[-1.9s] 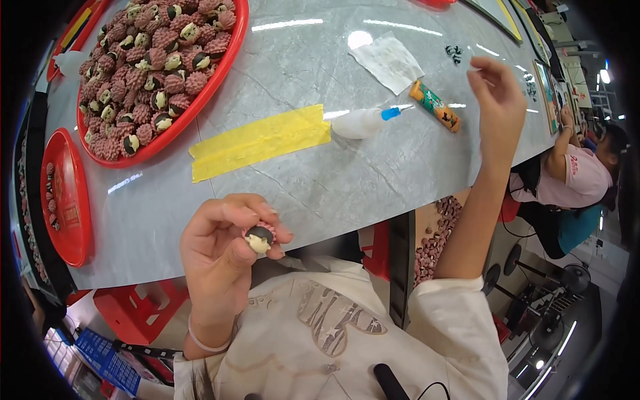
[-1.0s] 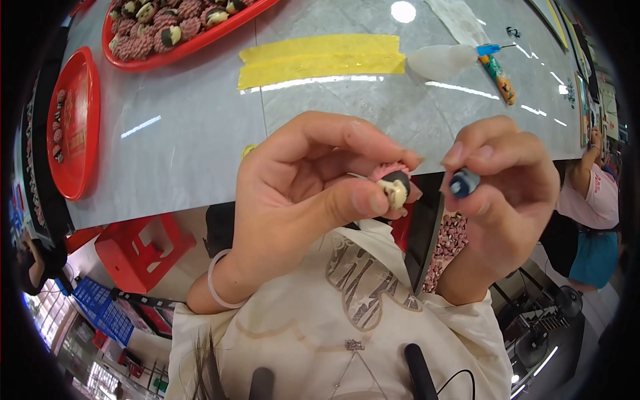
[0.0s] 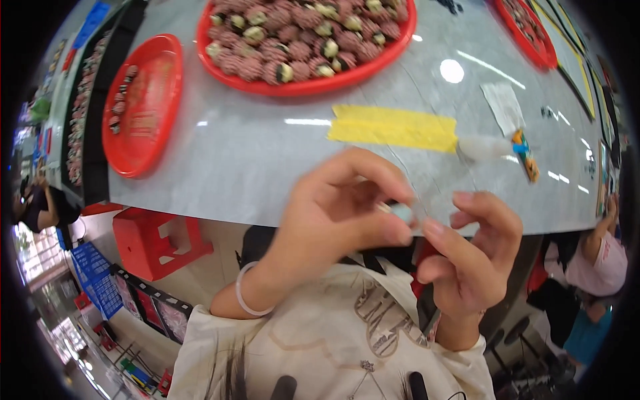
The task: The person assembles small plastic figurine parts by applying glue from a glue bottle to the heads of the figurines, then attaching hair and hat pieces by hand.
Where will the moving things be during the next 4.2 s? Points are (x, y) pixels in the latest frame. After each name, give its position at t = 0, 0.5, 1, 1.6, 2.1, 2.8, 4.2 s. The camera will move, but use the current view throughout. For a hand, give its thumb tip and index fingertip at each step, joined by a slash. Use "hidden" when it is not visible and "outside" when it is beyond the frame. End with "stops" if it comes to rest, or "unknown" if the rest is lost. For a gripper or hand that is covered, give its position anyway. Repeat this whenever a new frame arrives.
glue bottle with blue needle tip: (486, 148) (486, 148) (488, 153) (531, 220) (524, 230) (518, 265) (500, 162)
figurine head with pink hat: (386, 208) (138, 62) stops
figurine head with pink hat: hidden hidden (354, 78) (429, 216) (429, 233) (427, 240) (410, 228)
left hand: (401, 246)/(393, 186) (304, 16)/outside (358, 102)/(346, 58) (428, 228)/(422, 181) (430, 239)/(424, 199) (428, 249)/(420, 203) (410, 223)/(414, 200)
right hand: (417, 264)/(435, 224) (519, 212)/(519, 195) (498, 166)/(506, 140) (547, 247)/(541, 187) (554, 247)/(534, 193) (556, 248)/(554, 203) (580, 208)/(581, 194)

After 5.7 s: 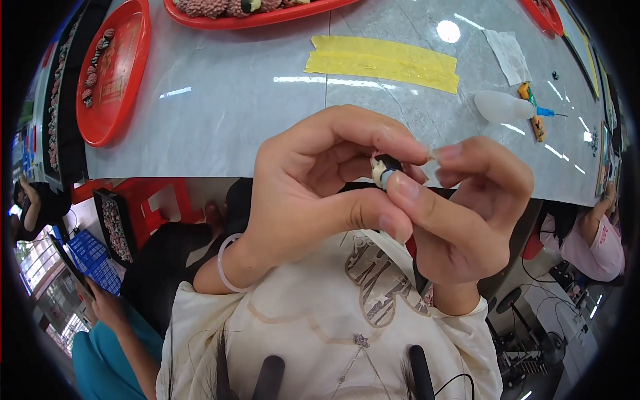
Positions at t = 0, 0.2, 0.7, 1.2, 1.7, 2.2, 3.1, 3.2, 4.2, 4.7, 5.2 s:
glue bottle with blue needle tip: (504, 108) (504, 108) (504, 108) (504, 108) (541, 154) (554, 180) (542, 180) (545, 200) (494, 97) (496, 105) (496, 105)
figurine head with pink hat: (384, 168) (332, 126) (114, 50) (77, 48) hidden hidden hidden hidden hidden hidden hidden
small blue figurine body: (389, 180) (327, 153) (108, 67) (72, 59) hidden hidden hidden hidden hidden hidden hidden
figurine head with pink hat: hidden hidden hidden hidden (343, 121) (380, 156) (418, 172) (420, 173) (405, 160) (424, 152) (435, 169)
left hand: (418, 222)/(403, 139) (377, 190)/(358, 85) outside outside (364, 122)/(383, 107) (392, 156)/(407, 125) (405, 182)/(417, 143) (415, 183)/(411, 140) (398, 164)/(401, 135) (410, 161)/(405, 134) (416, 184)/(426, 143)
right hand: (403, 214)/(422, 185) (445, 233)/(448, 161) (496, 176)/(493, 147) (538, 138)/(545, 117) (547, 157)/(544, 118) (554, 181)/(549, 123) (561, 223)/(546, 146) (548, 247)/(555, 164) (491, 117)/(511, 92) (580, 123)/(578, 110) (487, 216)/(503, 184)

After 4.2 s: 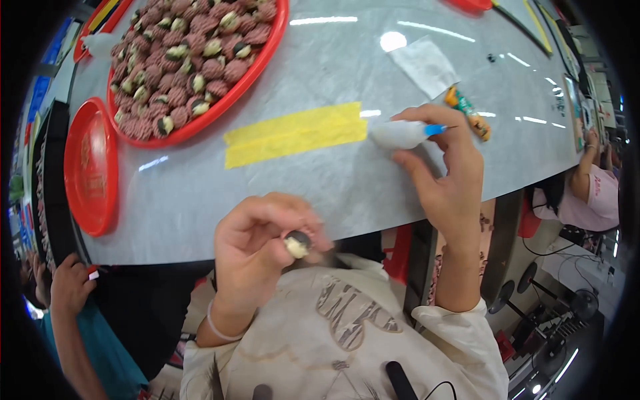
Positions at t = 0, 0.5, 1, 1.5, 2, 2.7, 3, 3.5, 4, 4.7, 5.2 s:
figurine head with pink hat: (297, 243) (311, 243) (331, 245) (339, 256) (338, 257) (323, 249) (315, 250) (303, 241) (148, 191) (80, 160) (80, 160)
small blue figurine body: hidden hidden (357, 266) (338, 272) (336, 265) (322, 263) (312, 265) (299, 253) (235, 274) (79, 169) (79, 169)
left hand: (282, 255)/(296, 218) (281, 256)/(295, 219) (296, 269)/(314, 223) (291, 286)/(307, 236) (319, 294)/(307, 246) (306, 274)/(300, 235) (289, 280)/(293, 237) (275, 259)/(279, 227) (244, 291)/(237, 249) (105, 199)/(106, 185) (110, 227)/(101, 208)
right hand: (416, 146)/(430, 113) (532, 104)/(528, 89) (377, 281)/(394, 246) (336, 283)/(360, 273) (341, 271)/(358, 274) (336, 260)/(338, 257) (322, 267)/(329, 259) (314, 252)/(312, 246) (305, 281)/(284, 278) (403, 228)/(397, 221) (560, 139)/(565, 129)

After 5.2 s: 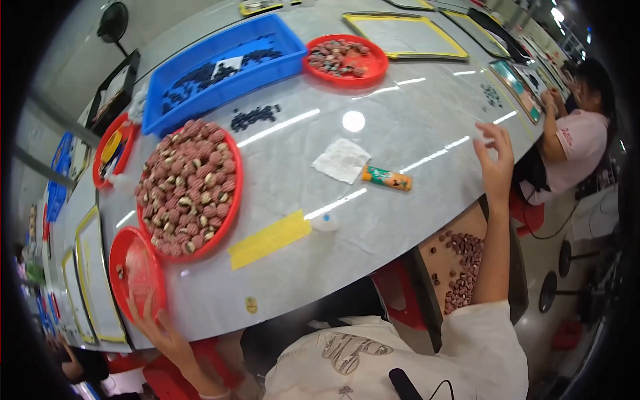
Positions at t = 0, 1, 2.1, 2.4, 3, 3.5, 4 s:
glue bottle with blue needle tip: (324, 222) (324, 222) (324, 222) (324, 222) (324, 222) (335, 223) (325, 263)
figurine head with pink hat: hidden hidden hidden hidden (241, 288) (271, 285) (277, 292)
bunch of small blue figurine bodies: (491, 96) (443, 102) (421, 143) (421, 143) (408, 146) (387, 158) (387, 158)
left hand: (158, 311)/(149, 299) (203, 316)/(203, 307) (190, 173)/(193, 164) (166, 176)/(176, 161) (245, 293)/(238, 278) (264, 293)/(271, 270) (264, 299)/(281, 276)
right hand: (481, 142)/(482, 130) (448, 106)/(441, 96) (456, 187)/(450, 167) (485, 107)/(485, 99) (422, 150)/(417, 127) (344, 232)/(339, 197) (366, 267)/(348, 229)

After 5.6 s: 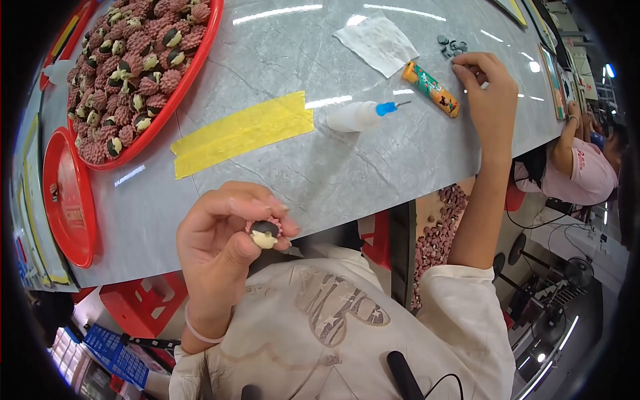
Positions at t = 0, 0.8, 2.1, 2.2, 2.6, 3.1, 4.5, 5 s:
glue bottle with blue needle tip: (356, 116) (356, 116) (356, 116) (356, 116) (356, 116) (356, 116) (387, 265) (360, 120)
figurine head with pink hat: (264, 233) (325, 228) (314, 222) (307, 227) (144, 239) (67, 238) stops
small blue figurine body: hidden (437, 173) (354, 220) (354, 224) (183, 242) (70, 244) stops
figurine head with pink hat: hidden hidden hidden hidden hidden (38, 150) (245, 255) (257, 239)
left hand: (248, 246)/(259, 208) (255, 266)/(276, 210) (280, 276)/(264, 219) (249, 275)/(234, 218) (52, 158)/(48, 134) (80, 120)/(77, 98) (247, 263)/(262, 212) (252, 253)/(257, 214)
right hand: (469, 71)/(469, 60) (407, 210)/(413, 171) (296, 256)/(294, 252) (291, 275)/(291, 253) (405, 201)/(401, 153) (424, 129)/(427, 95) (461, 261)/(468, 170) (366, 133)/(391, 97)

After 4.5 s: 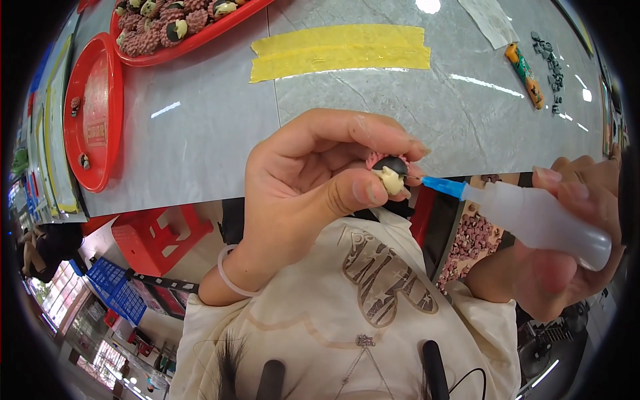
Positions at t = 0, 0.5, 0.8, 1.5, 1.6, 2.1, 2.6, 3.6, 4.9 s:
glue bottle with blue needle tip: (538, 220) (498, 73) (501, 74) (501, 74) (501, 74) (501, 74) (501, 74) (490, 75) (545, 206)
figurine head with pink hat: (389, 174) (343, 178) (342, 172) (411, 184) (419, 184) (426, 196) (411, 178) (77, 87) (77, 87)
small blue figurine body: hidden hidden hidden (520, 166) (504, 172) (456, 199) (431, 186) (75, 97) (75, 97)
left hand: (383, 189)/(381, 134) (381, 177)/(378, 133) (385, 171)/(375, 132) (439, 189)/(414, 132) (435, 196)/(413, 133) (422, 226)/(406, 147) (419, 251)/(409, 157) outside (385, 188)/(381, 132)
right hand: (580, 233)/(583, 153) (478, 92)/(511, 66) (554, 66)/(554, 54) (548, 178)/(538, 131) (531, 189)/(524, 144) (463, 235)/(491, 203) (425, 206)/(453, 189) (502, 96)/(513, 66) (559, 276)/(570, 159)

